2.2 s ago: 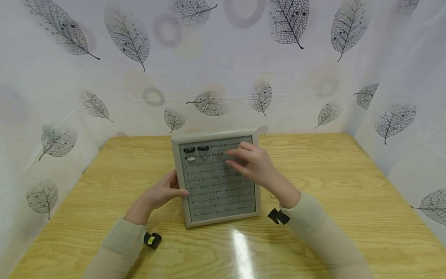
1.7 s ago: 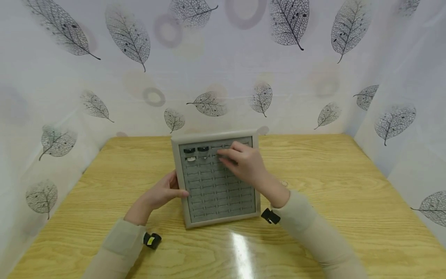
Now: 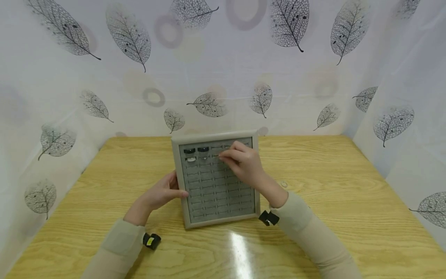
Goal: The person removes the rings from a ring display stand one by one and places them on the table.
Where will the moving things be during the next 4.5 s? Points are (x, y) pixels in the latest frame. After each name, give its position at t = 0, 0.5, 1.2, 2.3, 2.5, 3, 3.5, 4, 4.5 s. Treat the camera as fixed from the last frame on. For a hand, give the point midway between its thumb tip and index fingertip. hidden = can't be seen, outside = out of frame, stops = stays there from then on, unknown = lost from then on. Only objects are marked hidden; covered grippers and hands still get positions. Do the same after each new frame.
thin gold ring: (217, 157) (220, 157) (252, 167) (282, 183) (284, 186) (287, 193) (285, 197) stops
right hand: (219, 157) (223, 159) (255, 171) (282, 188) (286, 190) (288, 197) (286, 198) (289, 200) (290, 201)

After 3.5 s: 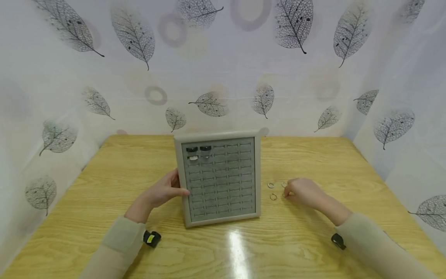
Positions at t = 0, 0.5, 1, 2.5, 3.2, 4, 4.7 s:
right hand: (287, 198) (289, 200) (290, 202) (285, 188) (271, 175) (240, 161) (217, 154)

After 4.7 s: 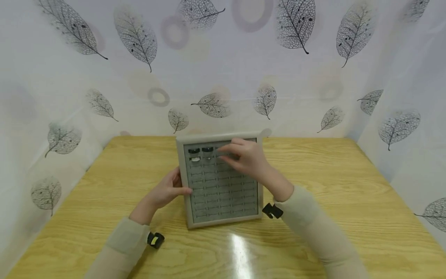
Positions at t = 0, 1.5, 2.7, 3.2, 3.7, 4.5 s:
thick black ring: (207, 150) (207, 150) (206, 150) (207, 150) (210, 146) (227, 156)
right hand: (219, 155) (214, 155) (208, 151) (209, 151) (211, 149) (228, 159)

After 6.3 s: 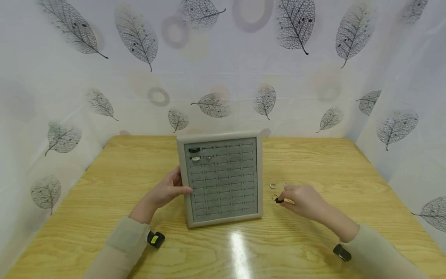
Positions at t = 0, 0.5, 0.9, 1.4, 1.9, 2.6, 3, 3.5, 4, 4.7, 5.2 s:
thick black ring: (279, 200) (281, 211) stops
right hand: (279, 204) (283, 214) (284, 218) (287, 220) (284, 219) (277, 205) (273, 200) (264, 195) (249, 187) (221, 167) (209, 161)

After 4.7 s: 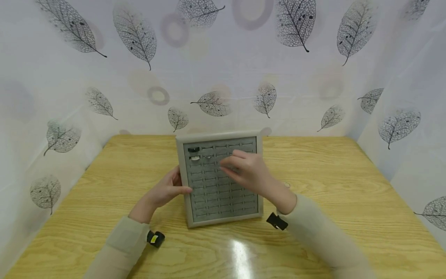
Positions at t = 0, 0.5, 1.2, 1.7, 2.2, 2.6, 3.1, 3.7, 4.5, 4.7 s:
silver ring with small gem: (208, 157) (208, 157) (208, 157) (208, 159) (223, 164) (247, 167) (271, 182) (293, 207) (295, 213) (296, 214)
right hand: (220, 167) (209, 161) (208, 159) (210, 160) (224, 166) (248, 172) (272, 185) (293, 210) (296, 216) (296, 217)

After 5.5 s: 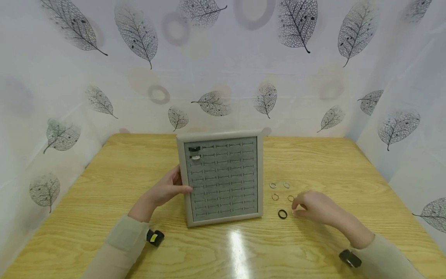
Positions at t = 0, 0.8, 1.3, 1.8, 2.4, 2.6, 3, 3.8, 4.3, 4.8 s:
right hand: (294, 213) (285, 194) (270, 183) (249, 173) (230, 160) (222, 156) (210, 152) (194, 151) stops

